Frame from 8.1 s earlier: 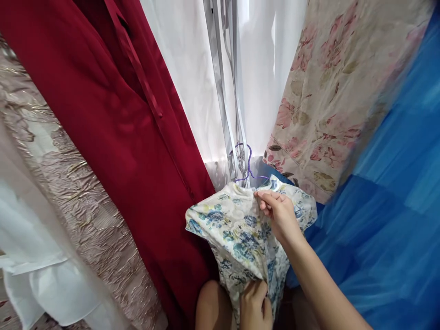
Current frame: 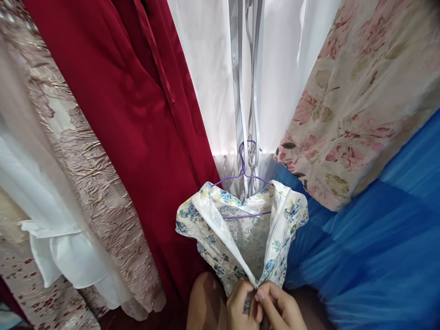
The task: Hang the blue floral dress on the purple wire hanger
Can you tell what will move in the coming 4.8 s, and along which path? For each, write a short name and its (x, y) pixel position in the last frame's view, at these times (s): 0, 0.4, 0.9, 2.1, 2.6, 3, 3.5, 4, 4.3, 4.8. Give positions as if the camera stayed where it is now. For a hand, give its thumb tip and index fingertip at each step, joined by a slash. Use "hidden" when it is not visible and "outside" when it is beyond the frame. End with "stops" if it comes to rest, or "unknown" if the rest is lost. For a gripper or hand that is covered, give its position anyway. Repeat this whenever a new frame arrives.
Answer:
blue floral dress: (244, 243) (241, 242) (244, 259) (241, 270) (278, 301) (303, 291) (282, 244) (266, 249) (250, 239) (248, 248)
left hand: (259, 292)/(263, 302) (246, 299)/(256, 300) (236, 211)/(238, 196) (287, 286)/(290, 297) (276, 280)/(289, 278) (270, 307)/(274, 280) (257, 269)/(265, 247) (205, 226)/(207, 230) (199, 185)/(203, 178) (201, 195)/(203, 195)
right hand: (261, 290)/(262, 312) (247, 191)/(245, 203) (247, 197)/(248, 210) unknown

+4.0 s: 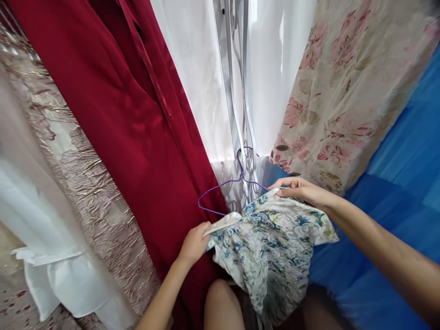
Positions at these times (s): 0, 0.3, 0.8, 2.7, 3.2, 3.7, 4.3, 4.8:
blue floral dress: (272, 249) (255, 242) (254, 250) hidden (252, 255) (247, 244) (255, 243) (259, 246)
left hand: (209, 233)/(211, 237) (200, 193)/(203, 185) (203, 202)/(205, 202) unknown
right hand: (276, 194)/(269, 191) (276, 194)/(271, 193) (304, 203)/(299, 206) unknown

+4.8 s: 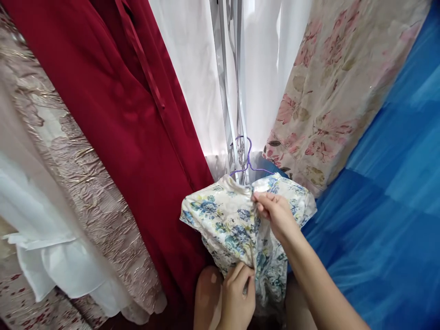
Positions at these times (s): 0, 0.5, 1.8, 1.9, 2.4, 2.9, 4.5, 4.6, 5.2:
blue floral dress: (246, 234) (249, 247) (244, 236) (244, 236) (260, 218) (268, 229) (275, 264) (278, 260) (231, 238)
left hand: (248, 277)/(255, 283) (242, 201)/(244, 187) (224, 182)/(226, 182) (197, 174)/(200, 174) (216, 205)/(220, 206) (262, 223)/(266, 233) unknown
right hand: (254, 194)/(256, 206) (253, 194)/(257, 206) (240, 206)/(245, 216) (242, 218)/(250, 226) (247, 236)/(242, 236) (258, 189)/(261, 190) (286, 264)/(293, 261) (285, 246)/(288, 244) (259, 209)/(255, 201)

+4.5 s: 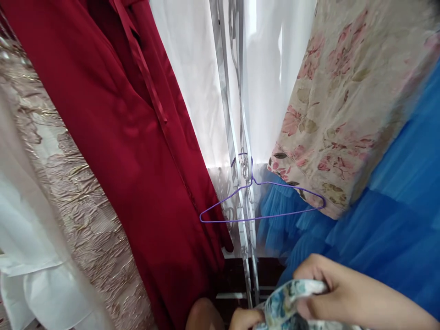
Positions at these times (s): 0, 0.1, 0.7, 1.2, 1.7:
blue floral dress: (289, 310) (293, 302) (234, 265) (253, 274) (261, 269)
right hand: (303, 312)/(312, 307) (300, 283)/(303, 280) (266, 229)/(261, 219) (281, 245)/(270, 228) (309, 211)/(305, 185)

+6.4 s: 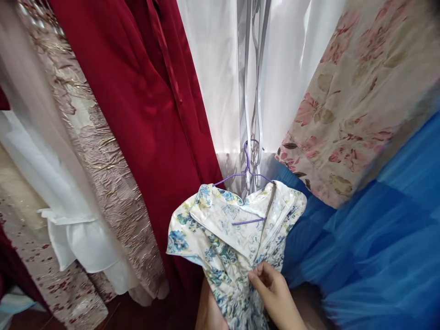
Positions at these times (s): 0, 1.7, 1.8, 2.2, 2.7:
blue floral dress: (237, 252) (250, 251) (247, 251) (249, 255) (248, 241)
right hand: (249, 272)/(254, 282) (276, 227)/(273, 230) (273, 213)/(271, 217) (264, 199)/(264, 204) (267, 205)/(268, 209)

